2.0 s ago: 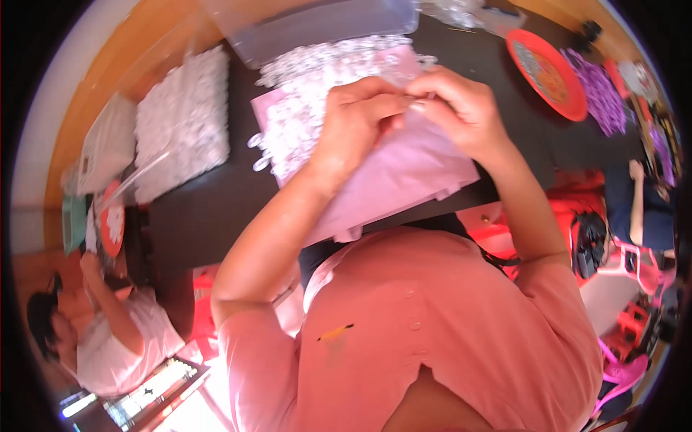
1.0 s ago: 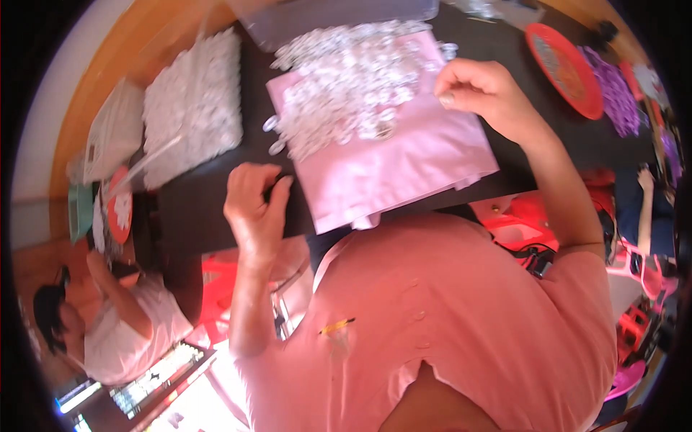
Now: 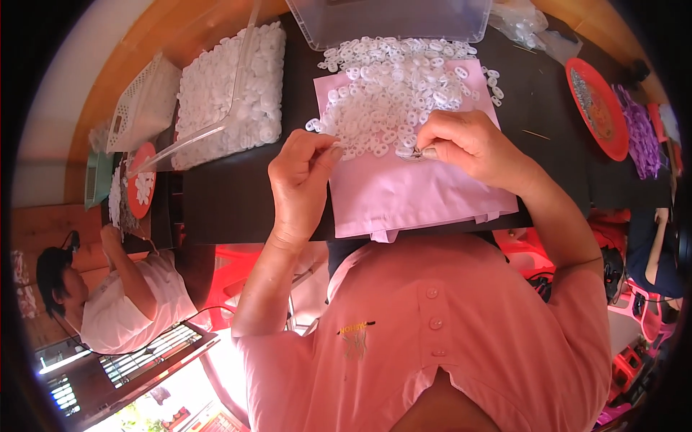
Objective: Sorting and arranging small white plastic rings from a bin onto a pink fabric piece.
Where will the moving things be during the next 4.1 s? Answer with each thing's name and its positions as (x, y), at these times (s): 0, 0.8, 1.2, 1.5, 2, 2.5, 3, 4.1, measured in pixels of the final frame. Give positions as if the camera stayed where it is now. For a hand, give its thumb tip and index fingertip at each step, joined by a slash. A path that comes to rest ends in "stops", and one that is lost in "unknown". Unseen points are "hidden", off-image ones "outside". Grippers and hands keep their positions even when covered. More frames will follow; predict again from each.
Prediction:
left hand: (335, 153)/(333, 149) (417, 123)/(410, 118) (397, 89)/(402, 89) (384, 92)/(391, 93) (391, 99)/(396, 94) (395, 108)/(397, 102) (400, 103)/(400, 104) (421, 111)/(420, 112)
right hand: (433, 150)/(430, 145) (422, 102)/(423, 97) (420, 91)/(421, 87) (423, 98)/(422, 92) (426, 100)/(422, 93) (421, 108)/(417, 103) (432, 103)/(424, 95) (408, 71)/(402, 62)

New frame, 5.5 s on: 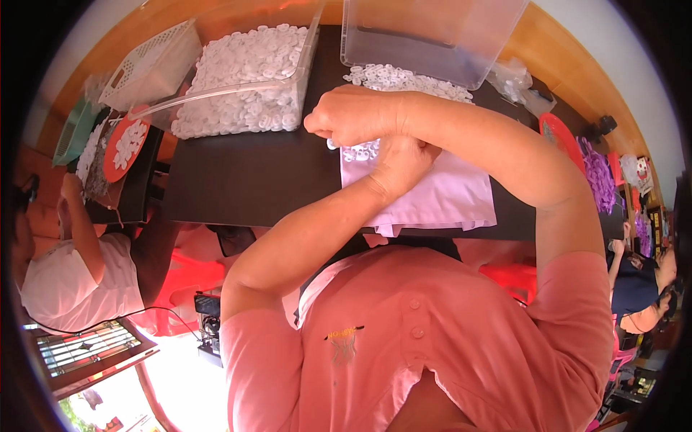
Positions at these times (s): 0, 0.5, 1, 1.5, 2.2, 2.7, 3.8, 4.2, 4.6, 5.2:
left hand: (439, 141)/(437, 123) (434, 132)/(438, 116) (431, 134)/(434, 119) (408, 125)/(413, 122) (411, 109)/(411, 113) (410, 110)/(410, 116) (410, 113)/(410, 118) (413, 114)/(412, 119) (415, 114)/(412, 120) (421, 117)/(419, 118)
right hand: (343, 134)/(338, 133) (341, 139)/(334, 141) (338, 141)/(332, 141) (376, 170)/(374, 165) (434, 116)/(438, 113) (434, 113)/(432, 107) (439, 110)/(436, 104) (438, 110)/(433, 99) (436, 112)/(430, 101) (435, 115)/(430, 105)

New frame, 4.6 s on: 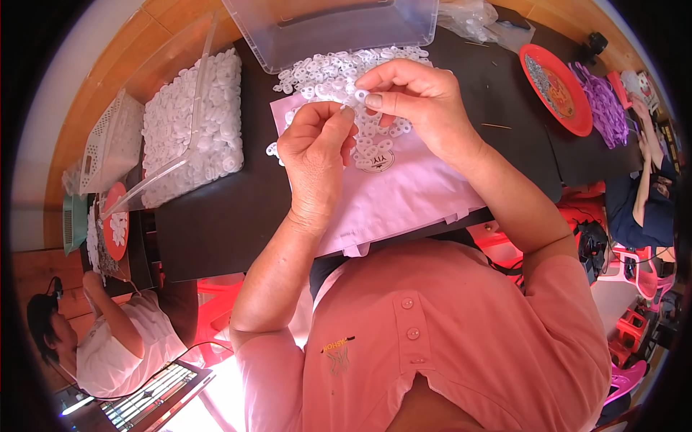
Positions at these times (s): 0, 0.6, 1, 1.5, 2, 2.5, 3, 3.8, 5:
small white oval plastic piece: (361, 96) (358, 99) (361, 102) (362, 102) (367, 98) (367, 107) (363, 106) (367, 98) (362, 113)
left hand: (346, 109)/(348, 116) (353, 111)/(353, 111) (363, 119)/(349, 98) (356, 115)/(346, 98) (355, 118)/(348, 99) (348, 112)/(358, 111) (358, 119)/(360, 116) (352, 117)/(348, 106) (367, 128)/(352, 102)
right hand: (370, 97)/(359, 86) (370, 102)/(360, 91) (373, 100)/(364, 93) (374, 101)/(364, 91) (373, 99)/(361, 89) (376, 107)/(370, 101) (373, 114)/(366, 99) (375, 96)/(367, 89) (374, 105)/(368, 104)

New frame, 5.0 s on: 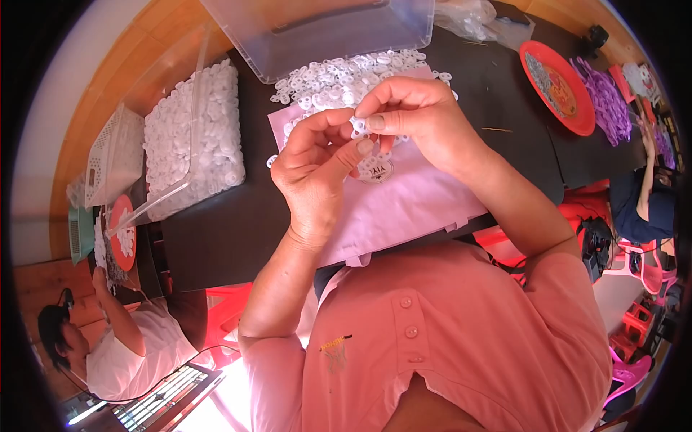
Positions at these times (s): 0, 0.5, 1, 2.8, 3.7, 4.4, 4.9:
small white oval plastic piece: (359, 126) (360, 133) (360, 139) (364, 151) (362, 140) (365, 139) (367, 130)
left hand: (365, 142)/(348, 116) (373, 148)/(355, 118) (374, 152)/(357, 127) (383, 165)/(361, 142) (379, 154)/(358, 130) (379, 152)/(359, 132) (380, 145)/(357, 123)
right hand: (370, 119)/(365, 117) (369, 121)/(366, 129) (366, 128)/(368, 146) (369, 138)/(375, 152) (370, 124)/(371, 142) (370, 118)/(373, 136) (374, 123)/(377, 133)

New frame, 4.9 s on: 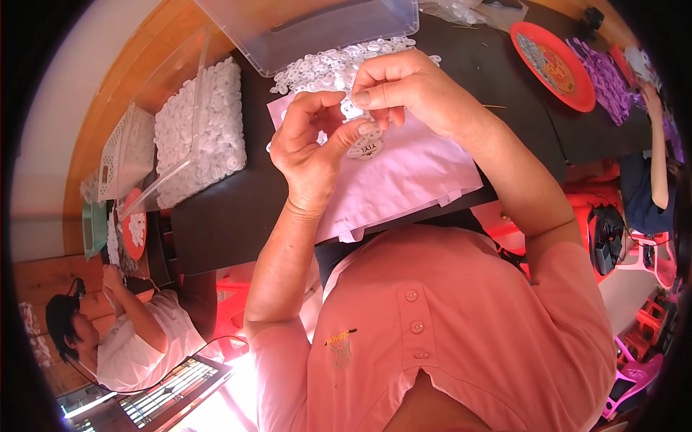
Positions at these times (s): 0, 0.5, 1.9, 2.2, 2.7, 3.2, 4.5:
left hand: (366, 121)/(342, 101) (362, 121)/(342, 113) (407, 104)/(406, 100) (407, 102)/(403, 99) (417, 98)/(419, 101) (404, 98)/(403, 98) (408, 116)/(409, 113)
right hand: (356, 99)/(361, 109) (350, 108)/(357, 116) (469, 75)/(466, 83) (461, 74)/(459, 79) (440, 100)/(436, 95) (436, 87)/(442, 85) (452, 85)/(442, 84)

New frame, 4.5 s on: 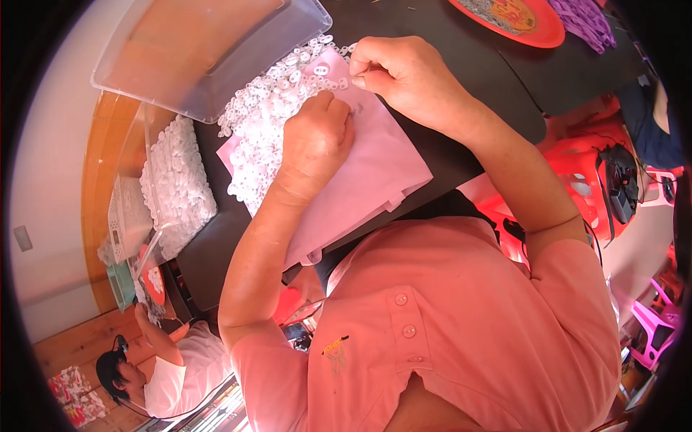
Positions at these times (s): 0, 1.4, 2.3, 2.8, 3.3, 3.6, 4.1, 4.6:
left hand: (345, 118)/(344, 115) (347, 113)/(338, 108) (336, 102)/(340, 101) (324, 106)/(335, 110) (335, 108)/(340, 106) (331, 108)/(337, 107) (338, 111)/(342, 110) (330, 111)/(344, 122)
right hand: (369, 74)/(359, 76) (354, 92)/(356, 85) (351, 91)/(353, 83) (358, 98)/(347, 91) (355, 95)/(348, 89) (353, 93)/(347, 86) (352, 100)/(343, 91) (354, 104)/(348, 97)

